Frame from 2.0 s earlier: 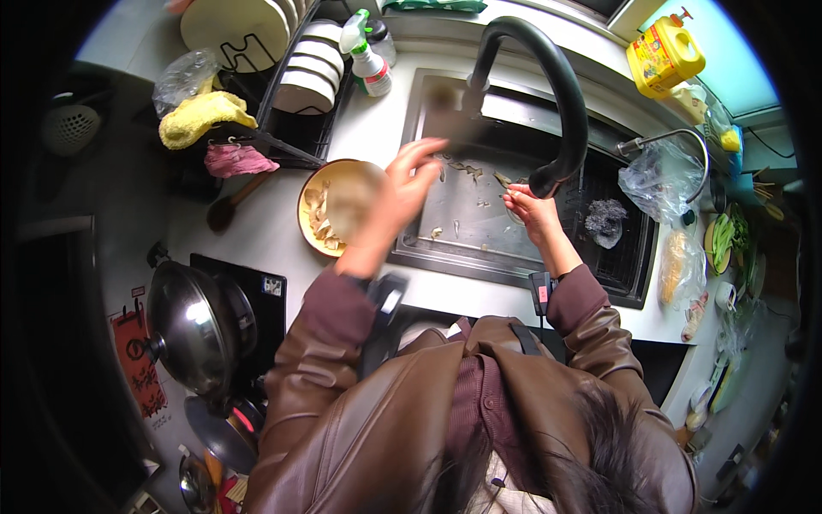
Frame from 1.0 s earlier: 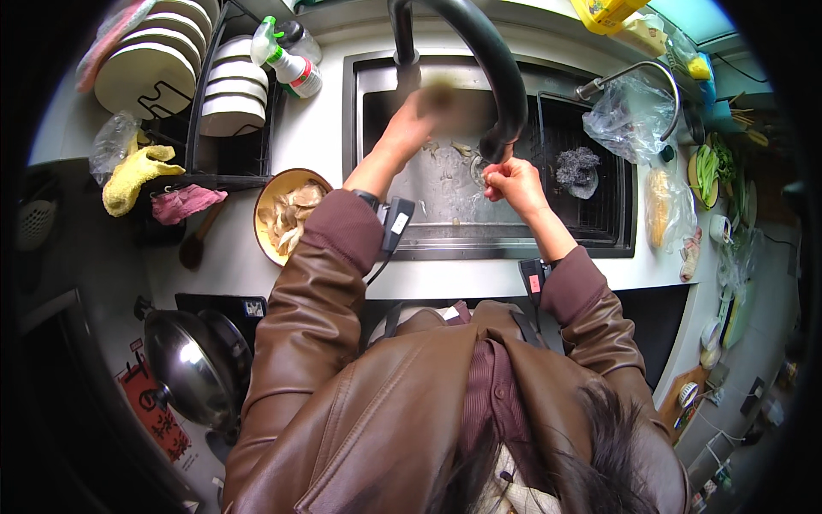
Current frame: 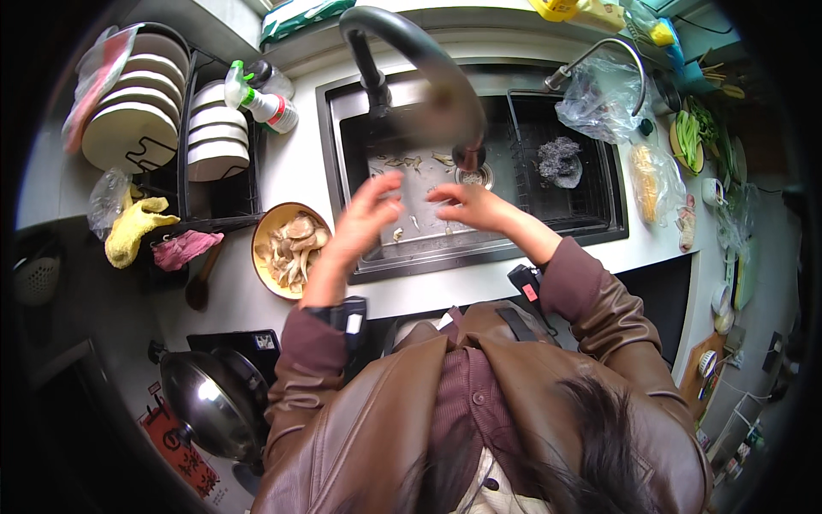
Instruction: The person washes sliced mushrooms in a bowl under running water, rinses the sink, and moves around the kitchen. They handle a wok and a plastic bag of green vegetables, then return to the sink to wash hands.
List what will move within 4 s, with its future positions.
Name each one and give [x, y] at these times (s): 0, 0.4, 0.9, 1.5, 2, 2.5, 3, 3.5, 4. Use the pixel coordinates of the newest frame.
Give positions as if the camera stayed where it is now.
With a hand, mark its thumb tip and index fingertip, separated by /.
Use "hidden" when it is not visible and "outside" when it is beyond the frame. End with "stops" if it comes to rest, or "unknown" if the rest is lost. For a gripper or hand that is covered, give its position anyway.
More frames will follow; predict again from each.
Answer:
pale mushroom scraps: [408, 162] [408, 162] [408, 162] [408, 162] [386, 198] [397, 235] stops
left hand: [389, 213]/[388, 184] [391, 234]/[388, 228] [398, 235]/[387, 241] [400, 238]/[390, 242] [400, 240]/[392, 244] stops
right hand: [440, 217]/[428, 200] [479, 221]/[477, 204] [463, 185]/[470, 176] [441, 181]/[445, 158] [406, 199]/[398, 185] [383, 193]/[373, 172] [401, 185]/[394, 173] [388, 159]/[381, 144] [382, 161]/[375, 152]

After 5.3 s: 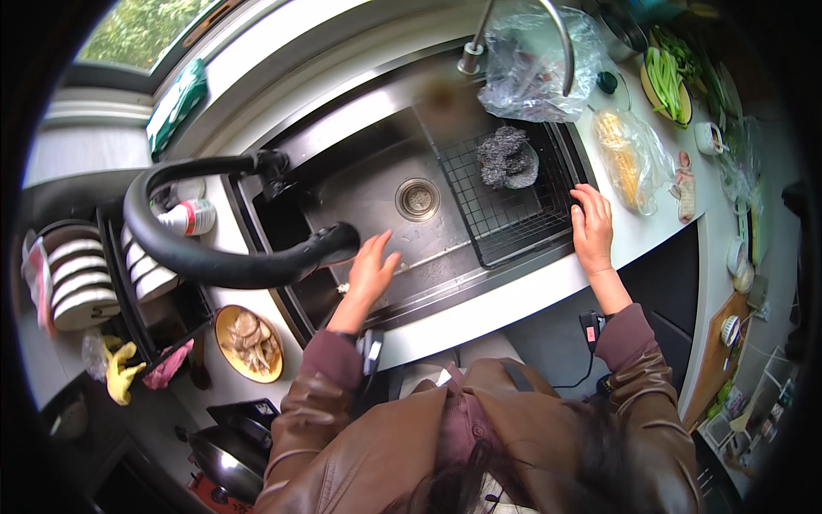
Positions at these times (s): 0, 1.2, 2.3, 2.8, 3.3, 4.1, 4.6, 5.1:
round metal drain strainer: [417, 199] [417, 199] [417, 199] [417, 200] [416, 199] [391, 228] [372, 244] [417, 200]
left hand: [396, 256]/[386, 231] [486, 236]/[502, 216] [390, 254]/[388, 249] [405, 221]/[407, 218] [418, 230]/[409, 219] [374, 231]/[379, 235] [358, 236]/[363, 238] [414, 223]/[423, 211]
right hand: [573, 206]/[569, 193] [565, 221]/[568, 205] [569, 215]/[567, 205] [570, 216]/[568, 208] unknown

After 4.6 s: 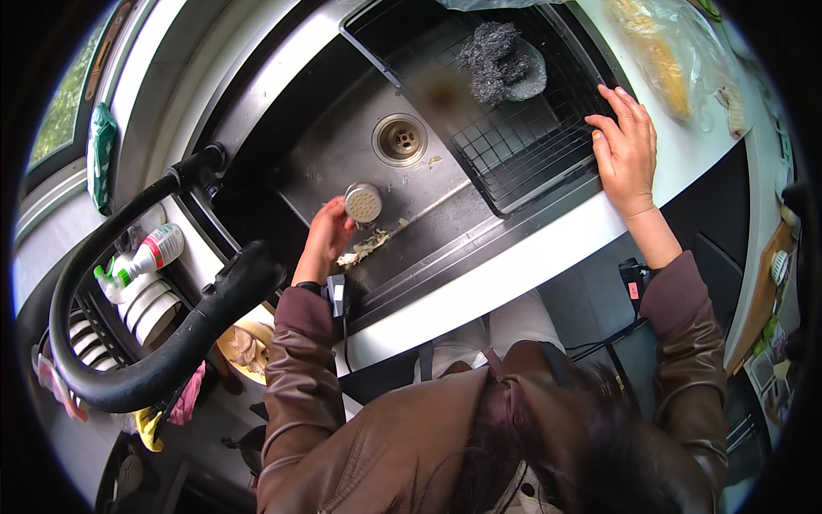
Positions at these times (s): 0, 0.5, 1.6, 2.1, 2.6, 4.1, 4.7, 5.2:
pale mushroom scraps: [365, 248] [365, 248] [365, 248] [394, 213] [394, 213] [394, 213] [394, 213] [393, 222]
round metal drain strainer: [363, 203] [404, 139] stops
left hand: [344, 199]/[350, 199] [403, 169]/[411, 152] [337, 240]/[329, 244] [376, 213]/[379, 214] [351, 248]/[353, 250] [394, 128]/[374, 100] [393, 202]/[396, 169] [377, 235]/[377, 205]

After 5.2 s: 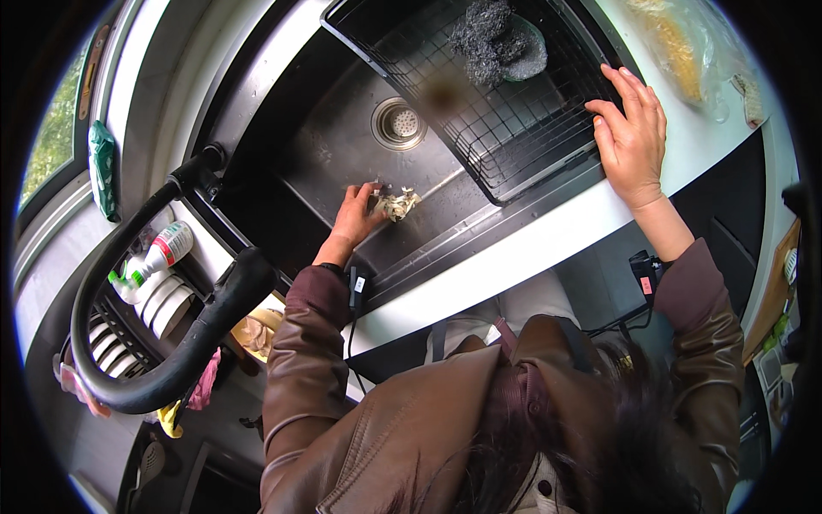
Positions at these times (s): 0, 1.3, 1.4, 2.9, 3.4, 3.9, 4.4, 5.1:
pale mushroom scraps: [398, 203] [407, 199] [408, 199] [353, 236] [746, 270] [724, 384] [700, 343] hidden
left hand: [384, 216]/[382, 186] [402, 215]/[420, 197] [402, 215]/[419, 198] [335, 218]/[342, 202] [752, 242]/[752, 237] [727, 379]/[725, 380] [699, 338]/[697, 337] [728, 341]/[725, 341]

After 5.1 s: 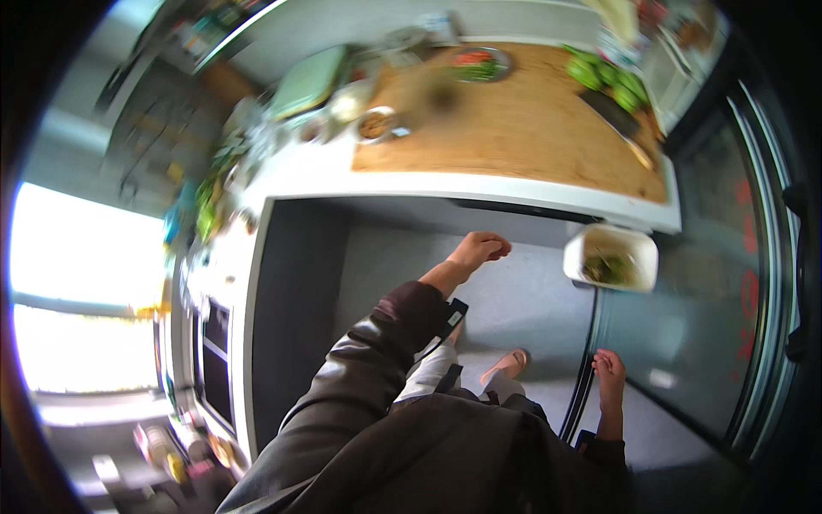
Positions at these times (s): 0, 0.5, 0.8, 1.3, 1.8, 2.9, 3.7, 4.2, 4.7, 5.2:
left hand: [498, 242]/[507, 246] [259, 366]/[262, 361] [223, 407]/[228, 401] [225, 399]/[226, 397] [239, 413]/[241, 413] [235, 409]/[237, 412] [236, 405]/[238, 408] [228, 416]/[231, 418] outside outside
right hand: [600, 358]/[598, 352] [381, 314]/[381, 309] [275, 350]/[276, 348] [239, 331]/[241, 332] [226, 368]/[231, 369] [266, 378]/[270, 384] [275, 376]/[276, 375] [255, 377]/[257, 382] [247, 373]/[249, 373] [250, 371]/[250, 373]

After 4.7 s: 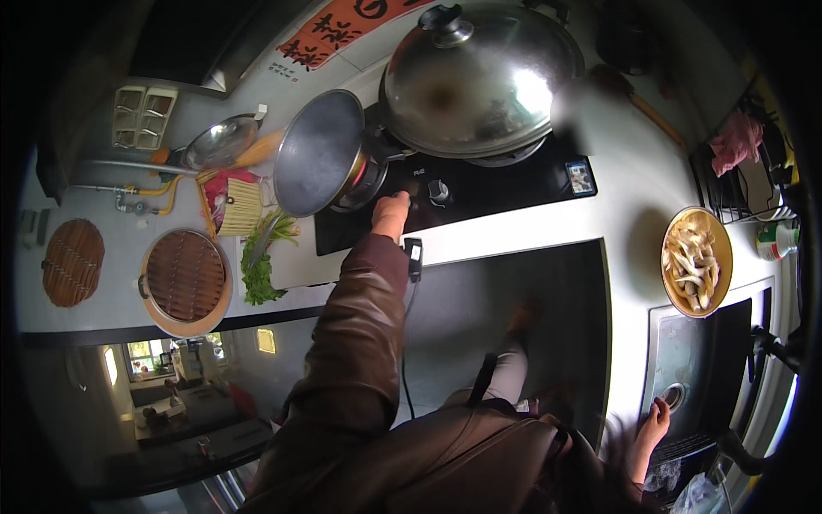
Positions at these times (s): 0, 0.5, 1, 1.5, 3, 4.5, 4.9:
domed steel lid with black knob: [475, 77] [475, 77] [475, 77] [475, 77] [322, 149] [503, 89] [493, 71]
long-handled gray wok: [320, 152] [320, 152] [337, 144] [334, 146] [313, 180] [323, 153] [323, 153]
left hand: [404, 189]/[400, 207] [347, 266]/[345, 271] [274, 254]/[260, 238] [280, 251]/[274, 242] [276, 262]/[277, 252] [259, 283]/[264, 275] [267, 344]/[275, 339]
right hand: [655, 405]/[655, 399] [659, 395]/[664, 384] [628, 407]/[644, 398] [589, 285]/[592, 280] [285, 137]/[289, 113] [479, 38]/[492, 9] [467, 26]/[478, 7]

